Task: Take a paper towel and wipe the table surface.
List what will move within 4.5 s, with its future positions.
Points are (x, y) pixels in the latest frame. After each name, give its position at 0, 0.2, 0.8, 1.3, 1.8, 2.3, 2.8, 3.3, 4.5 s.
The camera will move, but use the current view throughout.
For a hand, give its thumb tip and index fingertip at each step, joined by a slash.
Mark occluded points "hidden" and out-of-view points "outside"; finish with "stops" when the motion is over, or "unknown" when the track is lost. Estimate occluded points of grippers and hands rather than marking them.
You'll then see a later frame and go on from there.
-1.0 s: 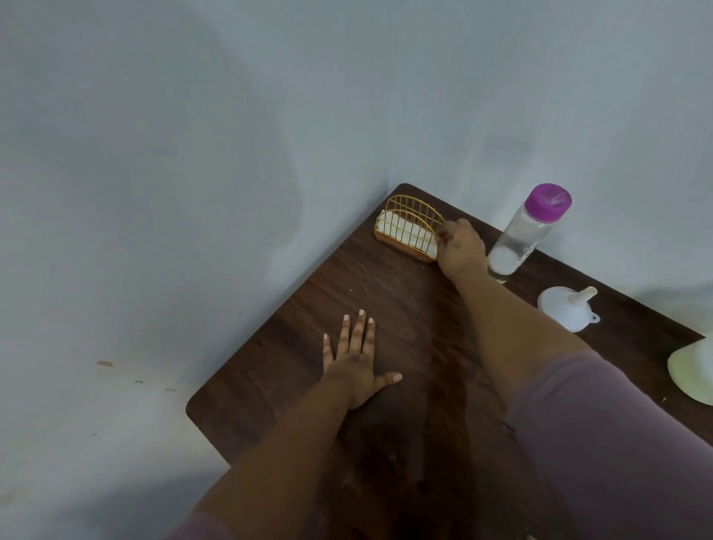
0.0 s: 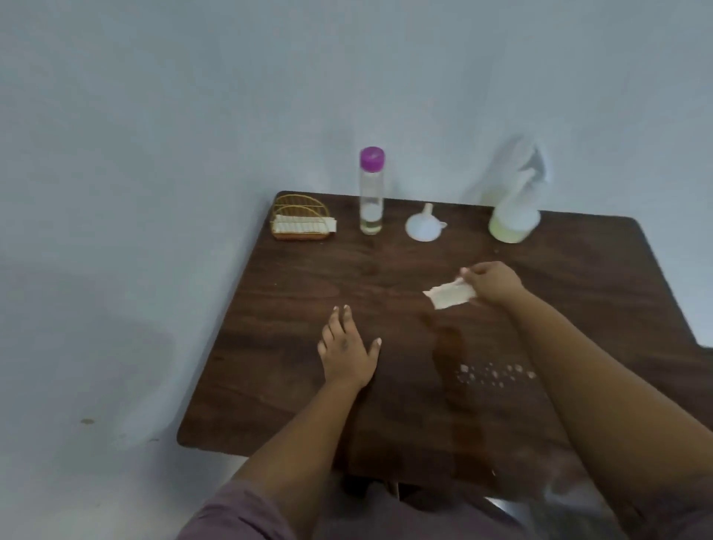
white paper towel: (449, 294) (553, 318) (529, 364) (494, 356) (402, 407) (560, 366) (463, 362) (395, 452) (395, 396)
left hand: (379, 336)/(344, 305) (407, 351)/(377, 318) (395, 406)/(352, 381) (400, 404)/(355, 370) (391, 404)/(366, 381) (401, 380)/(383, 360) (371, 385)/(362, 375) (380, 456)/(369, 444) (370, 420)/(351, 405)
right hand: (470, 263)/(469, 268) (559, 306)/(556, 306) (482, 365)/(506, 340) (516, 374)/(505, 350) (409, 428)/(397, 403) (554, 396)/(561, 368) (469, 385)/(453, 362) (399, 486)/(374, 462) (375, 442)/(373, 391)

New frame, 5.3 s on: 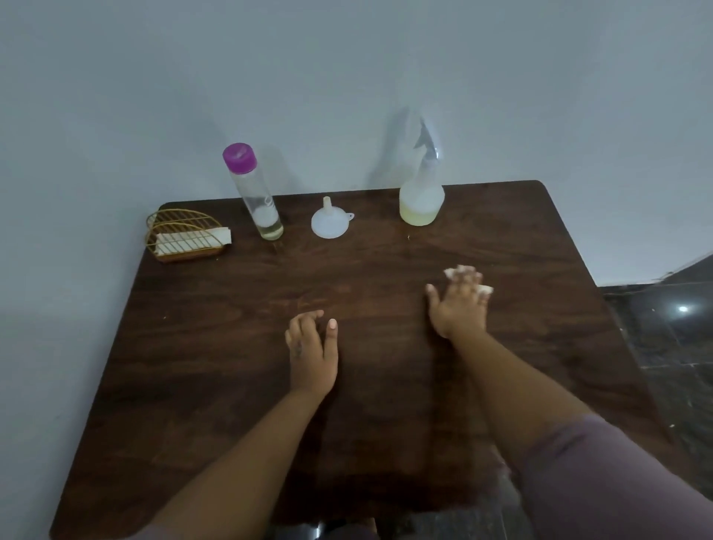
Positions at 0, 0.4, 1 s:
white paper towel: (467, 279) (395, 363) (602, 299)
left hand: (332, 321)/(323, 318) (384, 311)/(369, 306) (585, 282)/(583, 281)
right hand: (431, 287)/(464, 271) (383, 390)/(368, 359) (614, 309)/(601, 295)

